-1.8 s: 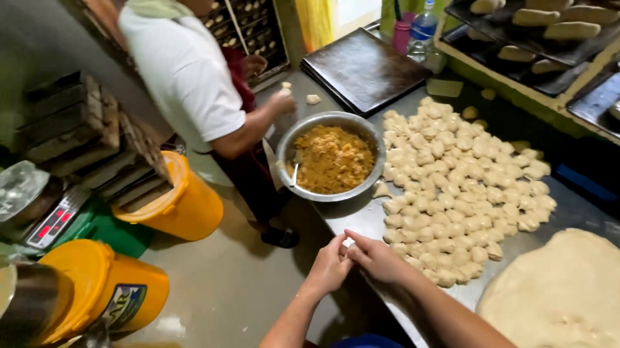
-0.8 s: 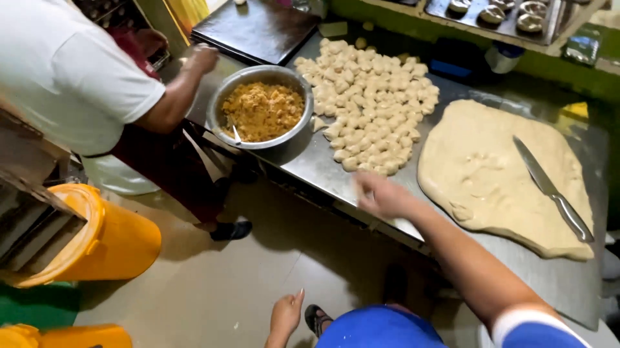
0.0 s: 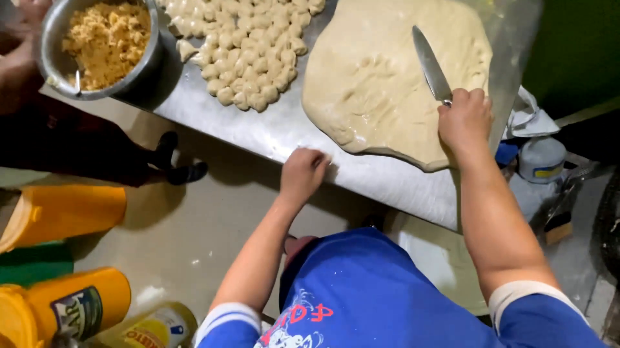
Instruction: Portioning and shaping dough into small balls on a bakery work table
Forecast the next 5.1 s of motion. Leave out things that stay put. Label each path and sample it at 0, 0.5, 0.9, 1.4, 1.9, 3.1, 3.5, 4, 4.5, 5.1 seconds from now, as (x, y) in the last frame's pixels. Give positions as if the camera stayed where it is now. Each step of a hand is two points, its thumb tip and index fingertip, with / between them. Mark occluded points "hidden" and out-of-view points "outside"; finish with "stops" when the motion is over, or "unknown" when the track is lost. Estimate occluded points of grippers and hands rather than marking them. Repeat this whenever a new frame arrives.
steel kitchen knife: (442, 91) (412, 126) (359, 126) (509, 167) (435, 90) stops
strip of dough: hidden hidden (342, 136) (342, 147) (346, 161) (315, 134) (321, 160) (266, 138) (228, 120) (181, 101)
left hand: (328, 162)/(322, 157) (360, 141)/(352, 122) (347, 149)/(339, 140) (338, 135)/(316, 105) (356, 159)/(347, 152) (304, 137)/(292, 95) (285, 166)/(277, 136) (292, 159)/(281, 126) (254, 96)/(260, 103) (185, 101)/(169, 48)
right hand: (439, 109)/(456, 100) (411, 142)/(415, 138) (368, 142)/(376, 141) (523, 186)/(539, 187) (357, 177)/(355, 171) (325, 138)/(338, 126) (355, 177)/(376, 156) (288, 149)/(289, 140) (225, 86)/(251, 90) (183, 87)/(185, 77)

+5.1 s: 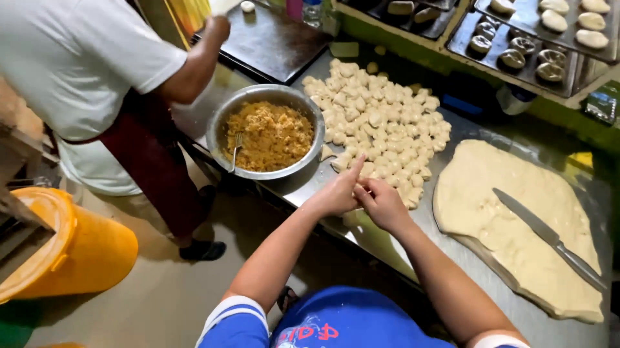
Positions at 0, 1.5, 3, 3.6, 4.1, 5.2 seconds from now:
strip of dough: (351, 203) (363, 216) (354, 187) (341, 189) hidden hidden
left hand: (357, 205)/(358, 160) (367, 191)/(359, 195) (359, 188)/(355, 178) (354, 193)/(342, 167) (352, 197)/(346, 193) (345, 190)/(326, 182)
right hand: (359, 193)/(358, 184) (366, 172)/(366, 189) (361, 177)/(350, 173) (349, 173)/(347, 173) (343, 176)/(343, 188) (346, 189)/(341, 178)

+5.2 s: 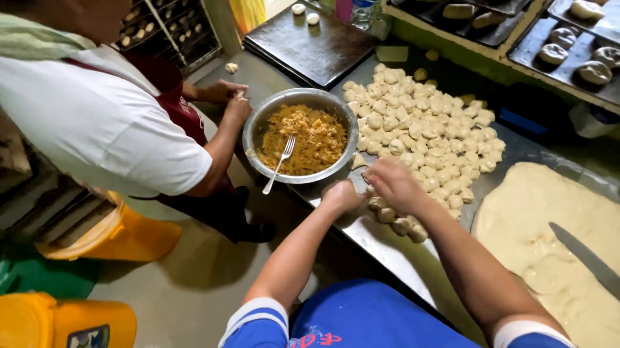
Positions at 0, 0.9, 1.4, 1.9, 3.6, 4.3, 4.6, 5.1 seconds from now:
steel kitchen knife: (601, 269) (601, 269) (601, 269) (601, 269) (616, 291) outside outside (557, 336)
left hand: (368, 198)/(350, 187) (366, 203)/(346, 198) (361, 210)/(352, 205) (369, 210)/(346, 189) outside outside/(436, 345) outside outside
right hand: (366, 198)/(362, 186) (357, 191)/(359, 179) (357, 188)/(353, 191) (360, 165)/(367, 143) outside outside outside outside

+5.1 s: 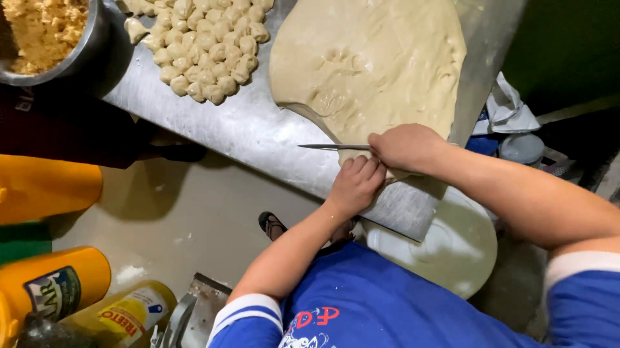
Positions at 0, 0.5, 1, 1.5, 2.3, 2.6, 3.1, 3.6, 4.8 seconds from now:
steel kitchen knife: (356, 147) (547, 145) (408, 80) stops
strip of dough: (378, 168) (393, 169) (387, 171) (307, 165) (291, 141) (304, 165) (242, 128) (129, 104) (131, 93)
left hand: (382, 178)/(381, 171) (381, 195)/(378, 176) (377, 189)/(364, 165) (300, 183)/(297, 147) (277, 153)/(278, 111) (272, 171)/(268, 139) (199, 129)/(188, 110) (181, 116)/(184, 107) (149, 90)/(149, 75)
right hand: (378, 147)/(383, 147) (563, 163)/(581, 164) (408, 183)/(405, 166) (318, 156)/(340, 125) (299, 149)/(320, 121) (333, 193)/(335, 160) (284, 141)/(285, 123) (144, 104)/(134, 90) (118, 68)/(102, 58)

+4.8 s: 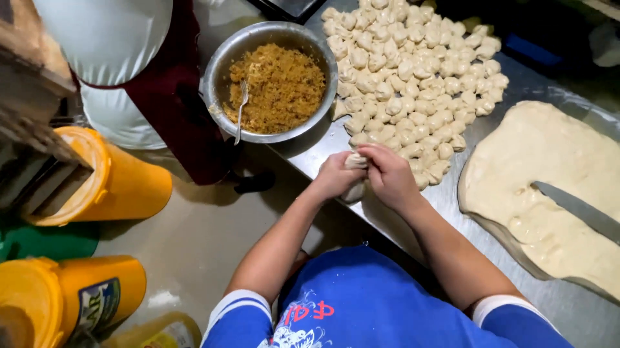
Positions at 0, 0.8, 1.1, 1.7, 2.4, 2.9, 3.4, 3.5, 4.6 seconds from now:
strip of dough: (355, 176) (339, 174) (354, 163) (364, 160) (362, 159) (360, 158) (351, 140) (352, 149) (362, 151)
left hand: (364, 174)/(363, 158) (349, 177)/(338, 131) (377, 173)/(371, 154) (380, 165)/(370, 139) (370, 150)/(360, 146) (383, 168)/(378, 155) (363, 148)/(346, 138) (358, 168)/(359, 134) (364, 164)/(369, 129)
right hand: (367, 158)/(358, 147) (365, 141)/(368, 120) (376, 158)/(368, 146) (381, 149)/(381, 141) (368, 174)/(372, 178) (376, 150)/(372, 140) (378, 160)/(381, 150) (367, 144)/(365, 131) (364, 158)/(362, 146)

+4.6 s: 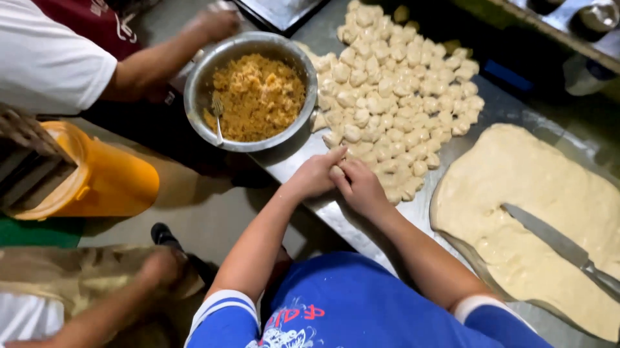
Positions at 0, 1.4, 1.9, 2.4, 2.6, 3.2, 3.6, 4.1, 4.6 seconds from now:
strip of dough: (336, 169) hidden (334, 210) (335, 211) (336, 212) (338, 214) (338, 223) (338, 235) hidden
left hand: (337, 182)/(344, 147) (339, 184)/(336, 189) (333, 214)/(332, 170) (346, 220)/(341, 225) (324, 212)/(316, 209) (345, 222)/(336, 214) (342, 208)/(329, 203) (342, 254)/(341, 222) (334, 231)/(327, 233)
right hand: (337, 176)/(336, 164) (331, 183)/(340, 195) (344, 200)/(345, 183) (328, 212)/(335, 221) (295, 270)/(309, 275) (344, 209)/(335, 202) (355, 234)/(345, 230) (337, 234)/(336, 230) (335, 261)/(333, 264)

